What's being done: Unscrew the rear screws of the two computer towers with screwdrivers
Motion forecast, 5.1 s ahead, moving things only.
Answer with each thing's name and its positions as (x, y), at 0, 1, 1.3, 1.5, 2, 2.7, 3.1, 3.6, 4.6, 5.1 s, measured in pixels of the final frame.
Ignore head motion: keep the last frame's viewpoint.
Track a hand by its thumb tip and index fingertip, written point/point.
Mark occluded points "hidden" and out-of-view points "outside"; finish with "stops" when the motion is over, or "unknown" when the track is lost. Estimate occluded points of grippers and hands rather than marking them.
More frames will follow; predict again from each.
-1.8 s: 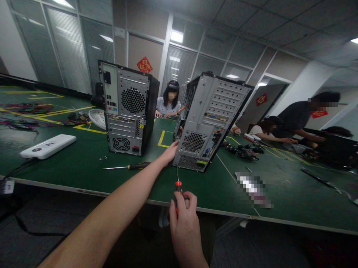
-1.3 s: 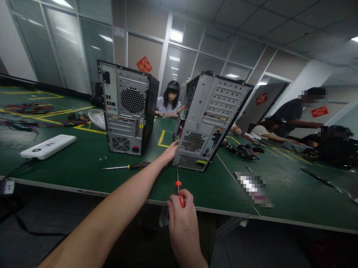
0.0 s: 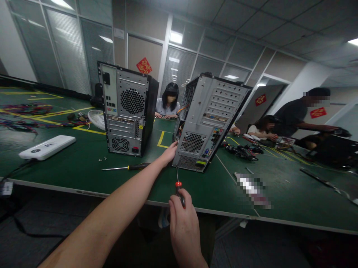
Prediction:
right hand: (174, 202)/(170, 201) (175, 200)/(176, 194) (176, 202)/(172, 195) (177, 205)/(172, 193) (176, 201)/(174, 192) (177, 205)/(173, 192) (175, 203)/(173, 192) (174, 202)/(172, 193) (176, 201)/(172, 194) (175, 207)/(169, 194)

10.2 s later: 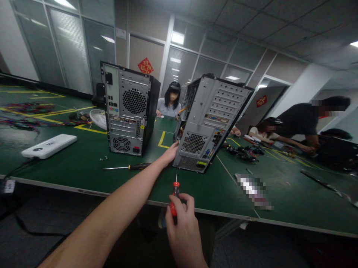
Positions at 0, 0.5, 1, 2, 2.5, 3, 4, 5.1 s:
right hand: (173, 208)/(168, 198) (173, 207)/(169, 198) (175, 203)/(173, 195) (176, 203)/(178, 201) (178, 200)/(180, 200) (177, 201)/(176, 196) stops

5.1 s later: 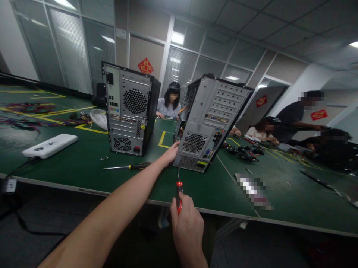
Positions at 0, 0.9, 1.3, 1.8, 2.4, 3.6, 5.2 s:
red and black screwdriver: (180, 191) (180, 192) (180, 191) (181, 191) (182, 192) (217, 176) hidden
right hand: (176, 200)/(177, 196) (177, 198)/(178, 196) (177, 198)/(178, 196) (178, 197)/(179, 195) (180, 197)/(181, 194) (216, 180)/(218, 178) (224, 148)/(220, 150)

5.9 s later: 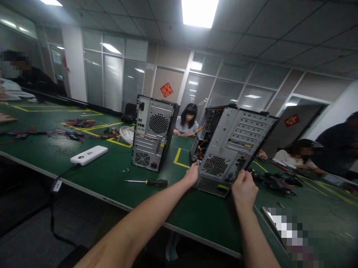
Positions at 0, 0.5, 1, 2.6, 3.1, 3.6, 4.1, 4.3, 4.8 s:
yellow and black screwdriver: (148, 182) (148, 182) (148, 182) (148, 182) (146, 181) (157, 190) (177, 197) (176, 198) (170, 202)
smaller computer tower with round fan grilles: (154, 134) (154, 134) (154, 134) (176, 141) stops
right hand: (241, 171)/(236, 173) (194, 175)/(193, 178) (160, 150)/(165, 145) (184, 171)/(186, 167) (156, 184)/(151, 179) (165, 196)/(162, 192) (180, 205)/(179, 203) (181, 207)/(180, 200) (176, 216)/(173, 204)

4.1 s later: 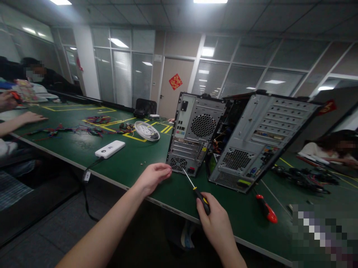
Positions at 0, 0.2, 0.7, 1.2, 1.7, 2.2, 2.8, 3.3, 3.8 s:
yellow and black screwdriver: (196, 191) (197, 192) (192, 196) (190, 196) (188, 195) (179, 191) (168, 182) (167, 179) (168, 179)
left hand: (171, 170)/(169, 167) (172, 170)/(169, 166) (171, 170)/(170, 167) (171, 170)/(171, 168) (171, 170)/(171, 168) (169, 165)/(169, 163) (168, 158)/(168, 157) stops
right hand: (199, 199)/(197, 197) (201, 201)/(199, 194) (197, 210)/(193, 198) (195, 210)/(192, 198) (193, 210)/(190, 198) (180, 209)/(177, 195) (164, 201)/(164, 185) (162, 199)/(162, 183) (162, 198)/(162, 183)

